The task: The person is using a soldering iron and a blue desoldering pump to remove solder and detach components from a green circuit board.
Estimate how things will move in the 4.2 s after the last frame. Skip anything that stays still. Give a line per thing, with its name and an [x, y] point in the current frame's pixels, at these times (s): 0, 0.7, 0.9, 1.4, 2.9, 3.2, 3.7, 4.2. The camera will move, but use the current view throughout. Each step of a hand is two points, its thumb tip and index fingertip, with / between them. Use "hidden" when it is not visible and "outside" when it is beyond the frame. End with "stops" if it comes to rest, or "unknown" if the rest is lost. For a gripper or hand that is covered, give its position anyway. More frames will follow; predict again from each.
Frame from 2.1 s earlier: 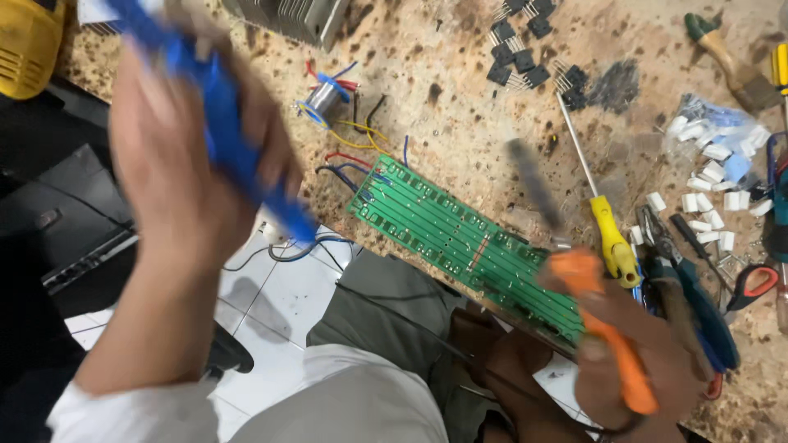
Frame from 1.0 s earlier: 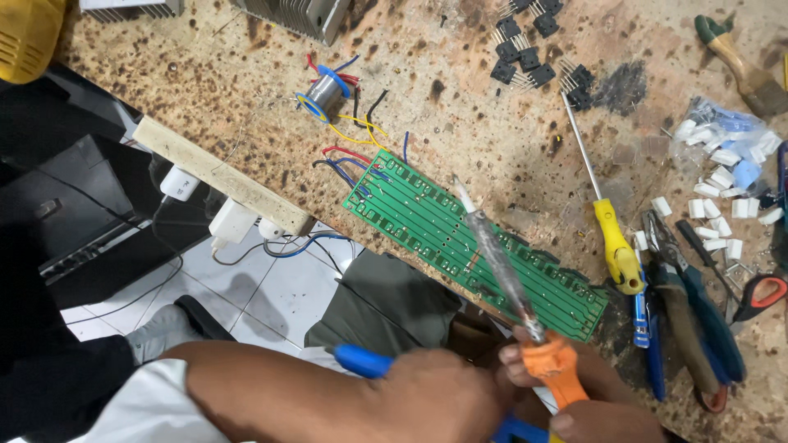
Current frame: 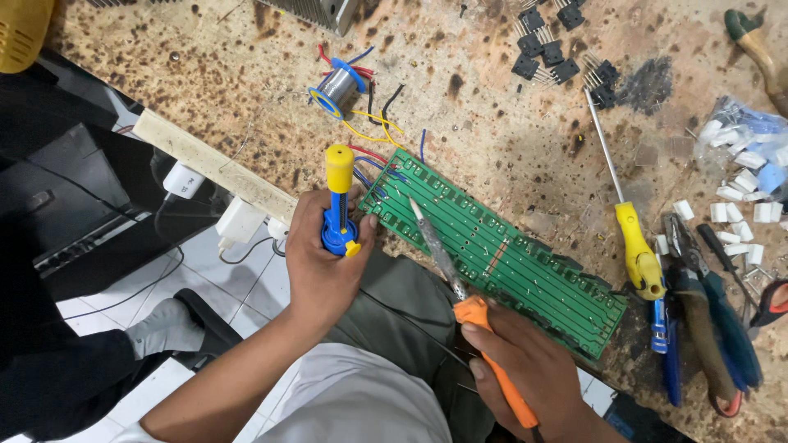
blue and yellow desoldering pump: [340, 231] [346, 231] [346, 232] [346, 232] [329, 238] [177, 229] [277, 180] [295, 189]
orange-handled soldering iron: [472, 313] [466, 301] [471, 299] stops
left hand: [370, 215]/[357, 194] [374, 211]/[363, 205] [374, 213]/[362, 208] [375, 213]/[366, 199] [364, 218]/[349, 197] [160, 254]/[172, 190] [260, 221]/[262, 145] [299, 217]/[285, 157]
right hand: [482, 363]/[470, 329] [479, 351]/[463, 319] [486, 350]/[470, 316] [495, 345]/[473, 315] [491, 354]/[475, 324] stops

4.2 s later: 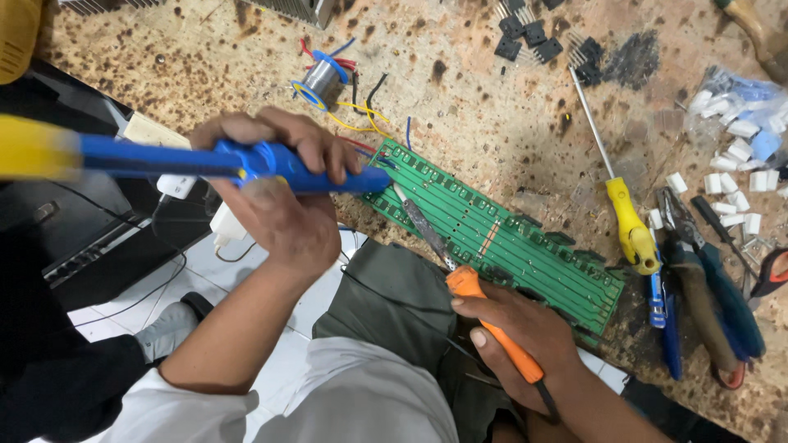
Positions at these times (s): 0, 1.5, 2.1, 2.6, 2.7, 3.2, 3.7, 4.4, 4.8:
blue and yellow desoldering pump: [261, 166] [458, 391] [312, 253] [322, 217] [323, 217] [323, 216] [153, 120] [233, 76] [105, 122]
orange-handled soldering iron: [463, 282] [468, 320] [459, 276] [450, 265] [452, 266] [458, 265] [458, 269] [456, 266] [530, 297]
left hand: [261, 191]/[254, 138] [451, 403]/[458, 373] [344, 245]/[327, 232] [354, 202]/[340, 177] [354, 201]/[344, 179] [356, 202]/[346, 181] [74, 145]/[132, 74] [190, 82]/[232, 47] [98, 138]/[155, 103]
right hand: [478, 333]/[456, 306] [494, 385]/[461, 341] [473, 333]/[456, 292] [470, 312]/[452, 280] [476, 310]/[456, 277] [487, 311]/[461, 280] [483, 310]/[462, 283] [481, 312]/[457, 286] [563, 330]/[527, 287]

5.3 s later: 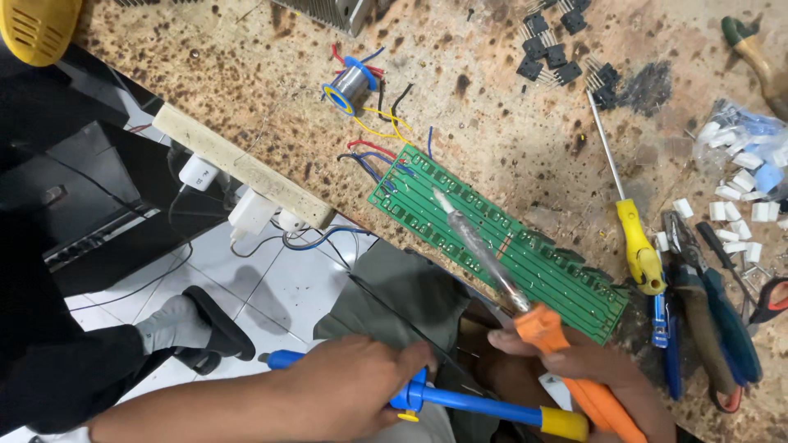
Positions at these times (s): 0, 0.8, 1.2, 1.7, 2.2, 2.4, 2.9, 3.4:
blue and yellow desoldering pump: [406, 390] [406, 359] [345, 232] [352, 222] [349, 218] [269, 219] [284, 86] [303, 84]
orange-handled soldering iron: [538, 326] [506, 327] [469, 295] [458, 293] stops
left hand: [394, 418]/[422, 375] [406, 377]/[423, 349] [376, 214]/[364, 192] [382, 204]/[367, 200] [379, 203]/[364, 191] [299, 189]/[293, 187] [236, 85]/[278, 52] [261, 86]/[301, 61]
right hand: [592, 423]/[552, 363] [513, 365]/[492, 322] [485, 342]/[465, 317] [465, 336]/[449, 314] stops

